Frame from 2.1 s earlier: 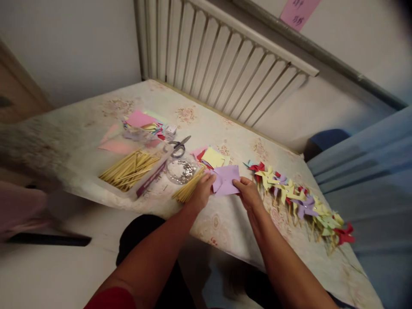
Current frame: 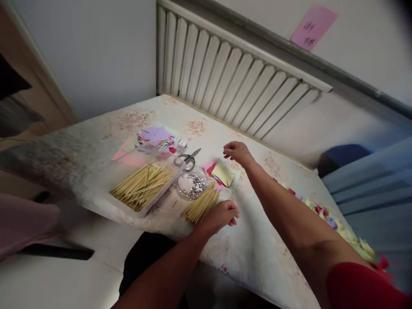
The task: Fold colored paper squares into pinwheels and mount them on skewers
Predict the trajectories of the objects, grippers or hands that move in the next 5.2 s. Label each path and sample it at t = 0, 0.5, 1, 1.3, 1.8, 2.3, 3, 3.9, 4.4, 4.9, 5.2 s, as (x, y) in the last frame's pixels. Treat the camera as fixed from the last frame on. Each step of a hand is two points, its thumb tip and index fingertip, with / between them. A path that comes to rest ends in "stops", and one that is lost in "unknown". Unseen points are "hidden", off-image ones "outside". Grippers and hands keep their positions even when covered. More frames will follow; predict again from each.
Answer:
yellow pinwheel paper: (223, 173) (223, 173) (227, 173) (228, 173) (227, 173) (226, 173) (227, 170) (244, 197) (244, 204) (248, 214) (251, 214)
left hand: (237, 212)/(237, 214) (240, 212)/(238, 213) (239, 211)/(238, 213) (239, 210)/(238, 213) (239, 210)/(238, 213) (238, 210)/(237, 212) (238, 209)/(238, 212) (235, 195)/(238, 188) (241, 203)/(241, 195) (246, 211)/(247, 206) (247, 214)/(248, 210)
right hand: (224, 152)/(223, 151) (231, 187)/(230, 177) (230, 186)/(229, 176) (232, 185)/(229, 178) (232, 184)/(230, 184) (234, 182)/(231, 183) (240, 174)/(239, 175) (260, 206)/(261, 208) (268, 211)/(257, 212) (252, 213)/(248, 208) (250, 213)/(250, 208)

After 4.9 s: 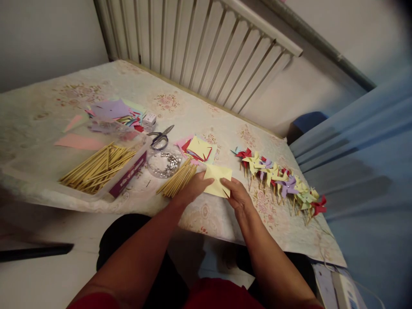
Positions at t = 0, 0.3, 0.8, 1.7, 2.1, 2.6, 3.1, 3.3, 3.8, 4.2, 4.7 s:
yellow pinwheel paper: (218, 181) (220, 181) (222, 179) (232, 179) (227, 178) (225, 179) (223, 179) (223, 180) (223, 180) (224, 179) (223, 174)
left hand: (217, 180)/(219, 175) (218, 182)/(220, 179) (218, 187)/(221, 181) (220, 188)/(224, 181) (221, 187)/(218, 188) (218, 184)/(216, 186) (219, 184)/(215, 186) (219, 184)/(214, 186) (218, 185)/(214, 186) (219, 183)/(216, 180) (220, 182)/(220, 180)
right hand: (222, 180)/(220, 177) (221, 181)/(222, 177) (221, 182)/(222, 178) (230, 181)/(231, 175) (225, 182)/(225, 178) (223, 184)/(222, 180) (222, 185)/(220, 181) (221, 185)/(220, 182) (221, 184)/(220, 183) (222, 183)/(221, 180) (223, 177)/(223, 172)

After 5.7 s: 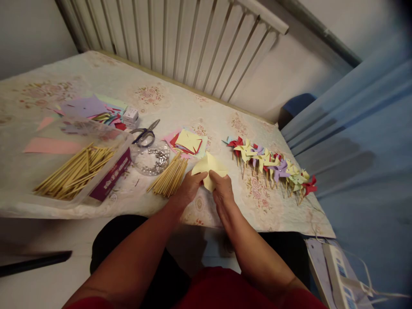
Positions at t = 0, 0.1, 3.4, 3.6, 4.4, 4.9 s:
left hand: (210, 172)/(210, 166) (209, 171)/(211, 167) (209, 173)/(208, 174) (209, 173)/(208, 175) (208, 173)/(211, 172) (212, 181)/(215, 177)
right hand: (210, 171)/(211, 166) (210, 171)/(211, 166) (210, 175)/(211, 181) (210, 174)/(211, 180) (226, 171)/(228, 171) (212, 177)/(211, 175)

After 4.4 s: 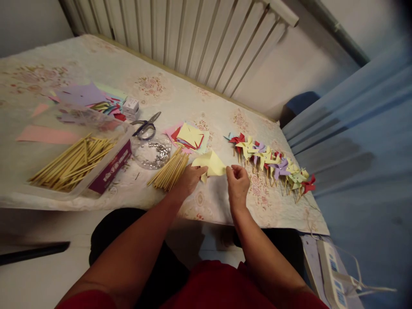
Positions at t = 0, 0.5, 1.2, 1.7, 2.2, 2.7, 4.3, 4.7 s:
yellow pinwheel paper: (209, 166) (213, 173) (214, 176) (220, 166) (209, 166) stops
left hand: (210, 168)/(212, 167) (213, 177)/(216, 173) (213, 181)/(216, 177) (211, 166)/(215, 166) unknown
right hand: (228, 167)/(229, 167) (213, 173)/(212, 171) (214, 178)/(211, 176) (219, 167)/(218, 161) (211, 166)/(210, 161) (210, 167)/(209, 162) (211, 170)/(211, 176) (212, 170)/(212, 176)

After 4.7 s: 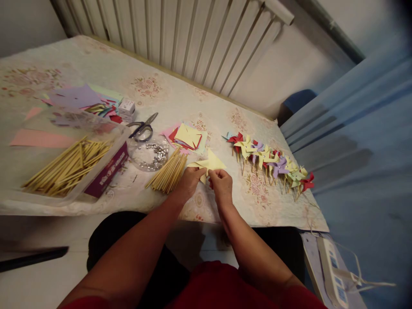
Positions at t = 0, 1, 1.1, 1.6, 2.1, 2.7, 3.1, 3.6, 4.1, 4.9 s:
yellow pinwheel paper: (208, 165) (209, 166) (209, 166) (209, 166) (211, 171) (211, 172) (211, 172) (213, 176) (212, 166) (205, 166)
right hand: (210, 171)/(211, 177) (211, 170)/(212, 177) (211, 170)/(212, 177) (229, 165)/(232, 166) (212, 174)/(211, 170) (211, 172)/(211, 171) (210, 173)/(211, 170) (213, 177)/(213, 175) (213, 166)/(215, 166) (215, 165)/(213, 166)

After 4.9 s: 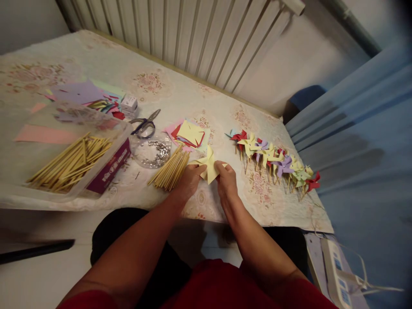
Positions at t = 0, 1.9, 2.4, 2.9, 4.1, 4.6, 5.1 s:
right hand: (218, 163)/(216, 164) (211, 168)/(213, 173) (211, 168)/(212, 173) (211, 168)/(213, 173) (211, 169)/(216, 174) (210, 168)/(214, 174) (225, 161)/(225, 164)

